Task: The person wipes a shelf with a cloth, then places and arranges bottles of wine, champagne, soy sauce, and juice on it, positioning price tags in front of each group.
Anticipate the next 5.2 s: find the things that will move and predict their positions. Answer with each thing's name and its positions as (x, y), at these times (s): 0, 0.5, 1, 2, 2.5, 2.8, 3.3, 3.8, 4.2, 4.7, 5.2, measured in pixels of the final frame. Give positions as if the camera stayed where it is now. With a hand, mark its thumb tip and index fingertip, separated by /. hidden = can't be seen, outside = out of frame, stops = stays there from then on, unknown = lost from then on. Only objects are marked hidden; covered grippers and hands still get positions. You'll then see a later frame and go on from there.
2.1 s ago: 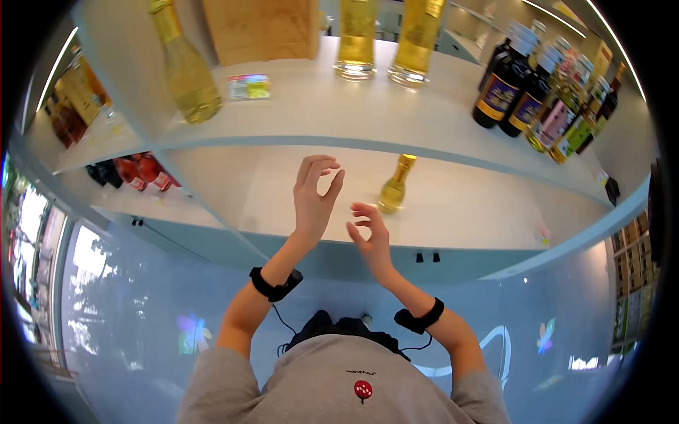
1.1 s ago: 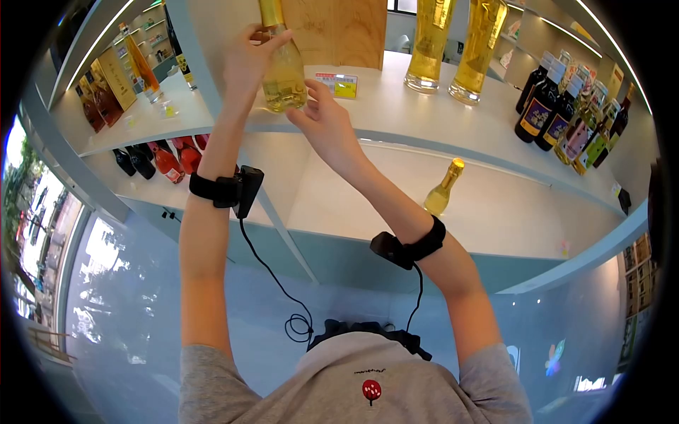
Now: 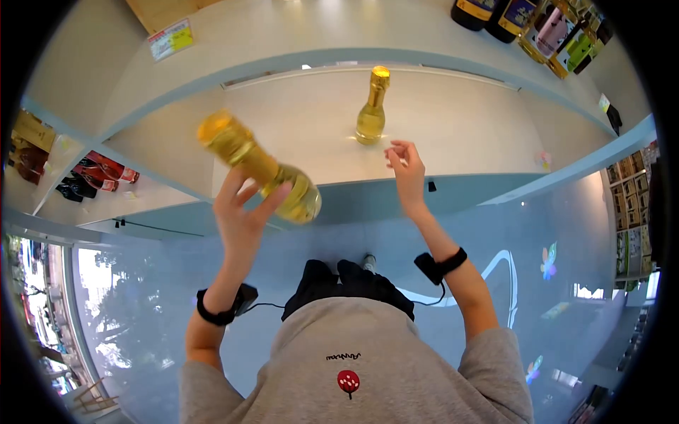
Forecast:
gold-foil champagne bottle: (265, 172) (319, 117) (326, 107) (326, 101) (327, 99) (328, 98) (325, 99) (326, 95) (326, 93) (327, 96) (329, 103)
gold-foil champagne bottle: (372, 109) (372, 109) (371, 106) (367, 96) (365, 94) (364, 93) (363, 95) (363, 92) (364, 90) (365, 93) (365, 101)
left hand: (281, 188)/(266, 158) (330, 120)/(318, 110) (336, 105)/(323, 97) (336, 101)/(321, 92) (337, 100)/(323, 92) (340, 101)/(321, 87) (339, 126)/(315, 112) (340, 124)/(317, 111) (341, 122)/(317, 110) (333, 124)/(306, 111) (334, 126)/(313, 114)
right hand: (389, 152)/(392, 142) (360, 139)/(386, 114) (359, 132)/(380, 111) (356, 122)/(375, 102) (354, 120)/(373, 100) (354, 121)/(374, 100) (355, 125)/(372, 109) (356, 126)/(373, 107) (357, 123)/(373, 106) (357, 121)/(378, 101) (360, 121)/(385, 104)

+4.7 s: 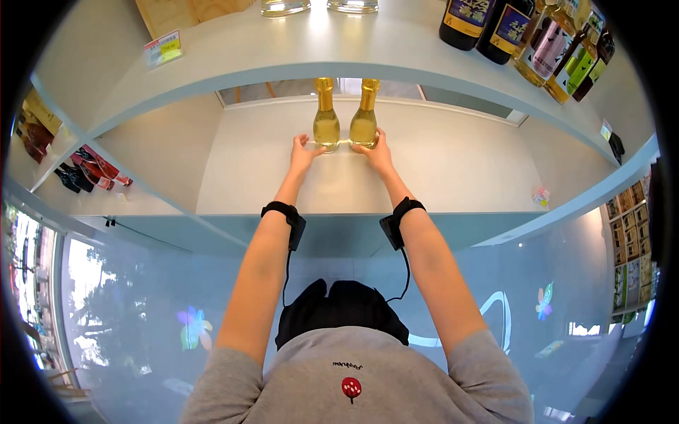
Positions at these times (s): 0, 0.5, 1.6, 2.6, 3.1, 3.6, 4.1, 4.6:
red and yellow price tag: hidden hidden hidden hidden (557, 199) (547, 196) (548, 211) (552, 214)
red and yellow price tag: hidden hidden hidden hidden (558, 195) (546, 190) (541, 193) (538, 195)
left hand: (328, 148)/(303, 133) (328, 149)/(308, 135) (303, 226)/(304, 219) (461, 263)/(460, 260) (543, 211)/(541, 211) (537, 189)/(535, 187) stops
right hand: (353, 147)/(377, 128) (355, 146)/(383, 131) (377, 274)/(378, 271) (516, 268)/(512, 267) (557, 223)/(554, 223) (549, 201)/(547, 201) (551, 216)/(549, 219) (555, 219)/(553, 222)

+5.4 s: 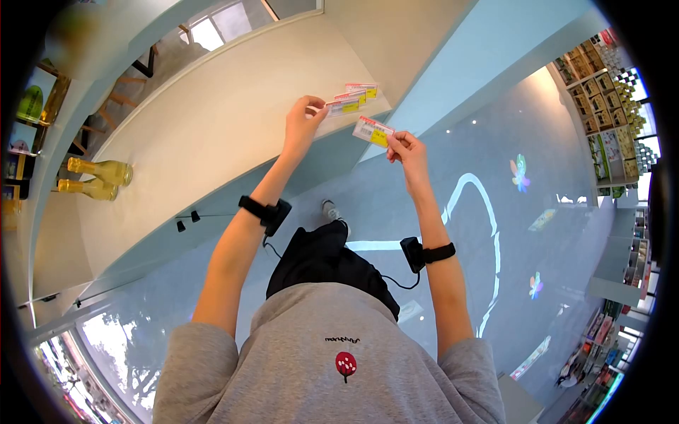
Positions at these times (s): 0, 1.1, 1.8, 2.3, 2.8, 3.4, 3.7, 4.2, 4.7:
red and yellow price tag: (373, 131) (171, 228) (119, 216) stops
left hand: (327, 109)/(325, 105) (166, 245)/(165, 234) (117, 230)/(116, 222) (121, 231)/(117, 223) (118, 236)/(113, 228) unknown
right hand: (389, 137)/(389, 142) (186, 215)/(189, 217) (128, 212)/(129, 211) (128, 215)/(130, 213) (126, 215)/(128, 205) (33, 280)/(29, 271) unknown

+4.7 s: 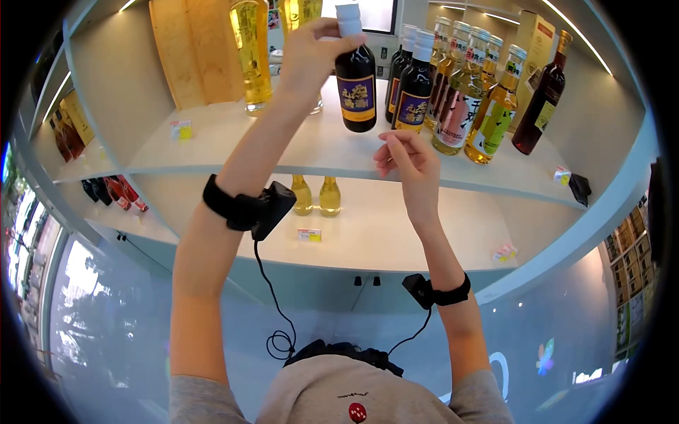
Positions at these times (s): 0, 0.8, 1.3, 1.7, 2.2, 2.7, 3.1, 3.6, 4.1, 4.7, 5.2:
dark bottle with purple label and white cap: (355, 78) (212, 253) (211, 209) (221, 193) stops
left hand: (367, 40)/(353, 27) (196, 239)/(192, 224) (199, 200)/(200, 190) (213, 186)/(210, 178) (214, 187)/(211, 177) (215, 187)/(212, 179) (205, 209)/(201, 202) (231, 233)/(231, 226) (360, 201)/(358, 190) (425, 88)/(397, 70) (438, 60)/(424, 54)
right hand: (389, 139)/(381, 140) (217, 282)/(217, 246) (209, 225)/(216, 210) (218, 212)/(227, 196) (218, 210)/(226, 197) (218, 210)/(228, 196) (223, 215)/(232, 204) (240, 233)/(244, 222) (379, 211)/(382, 196) (420, 141)/(420, 132) (431, 140)/(429, 132)

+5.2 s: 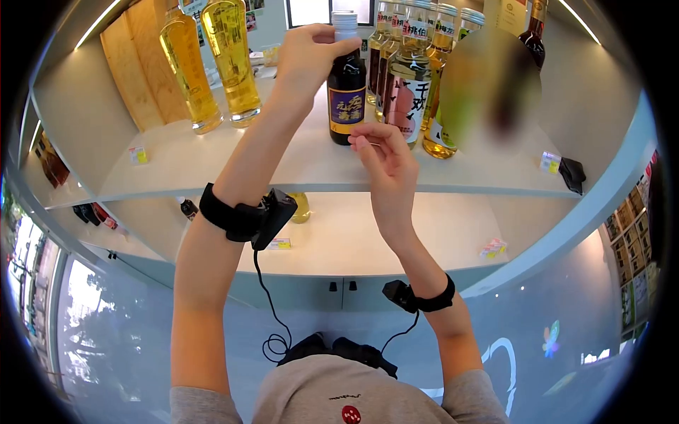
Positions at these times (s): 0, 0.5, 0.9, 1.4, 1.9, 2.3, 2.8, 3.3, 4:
dark bottle with purple label and white cap: (346, 90) (261, 133) (191, 281) (194, 241) (212, 197) (210, 190) (200, 188) stops
left hand: (362, 41)/(350, 38) (239, 77)/(235, 54) (169, 270)/(156, 247) (180, 233)/(177, 223) (191, 233)/(185, 228) (197, 221)/(183, 219) (199, 219)/(188, 216) stops
right hand: (360, 141)/(359, 131) (284, 208)/(310, 142) (203, 316)/(200, 265) (191, 260)/(197, 240) (204, 212)/(212, 197) (203, 205)/(209, 191) (199, 204)/(202, 188) (198, 204)/(201, 189) (203, 206)/(203, 193)

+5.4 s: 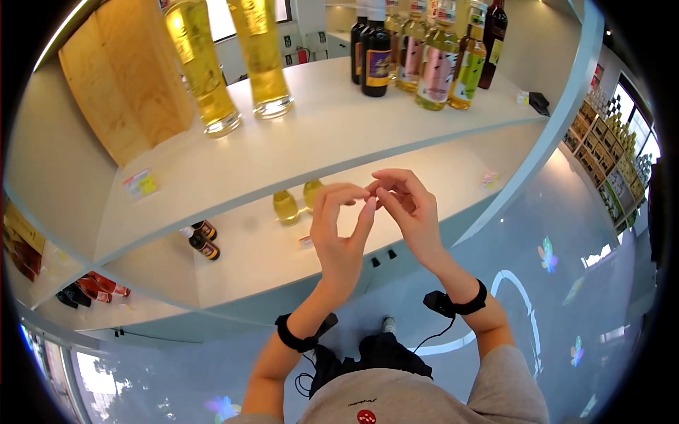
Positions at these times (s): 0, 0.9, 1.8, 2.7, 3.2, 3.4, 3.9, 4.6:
dark bottle with purple label and white cap: (376, 55) (379, 53) (387, 46) (268, 292) (224, 243) (224, 241) (219, 224) (218, 217)
left hand: (369, 201)/(363, 195) (398, 21)/(364, 18) outside (270, 299)/(255, 285) (225, 265)/(221, 258) (227, 265)/(221, 256) (235, 257)/(223, 247) (239, 246)/(224, 236)
right hand: (380, 192)/(375, 174) (436, 109)/(429, 97) (446, 126)/(442, 108) (286, 318)/(274, 287) (228, 263)/(227, 244) (227, 258)/(225, 238) (222, 240)/(219, 221) (220, 232)/(216, 213)

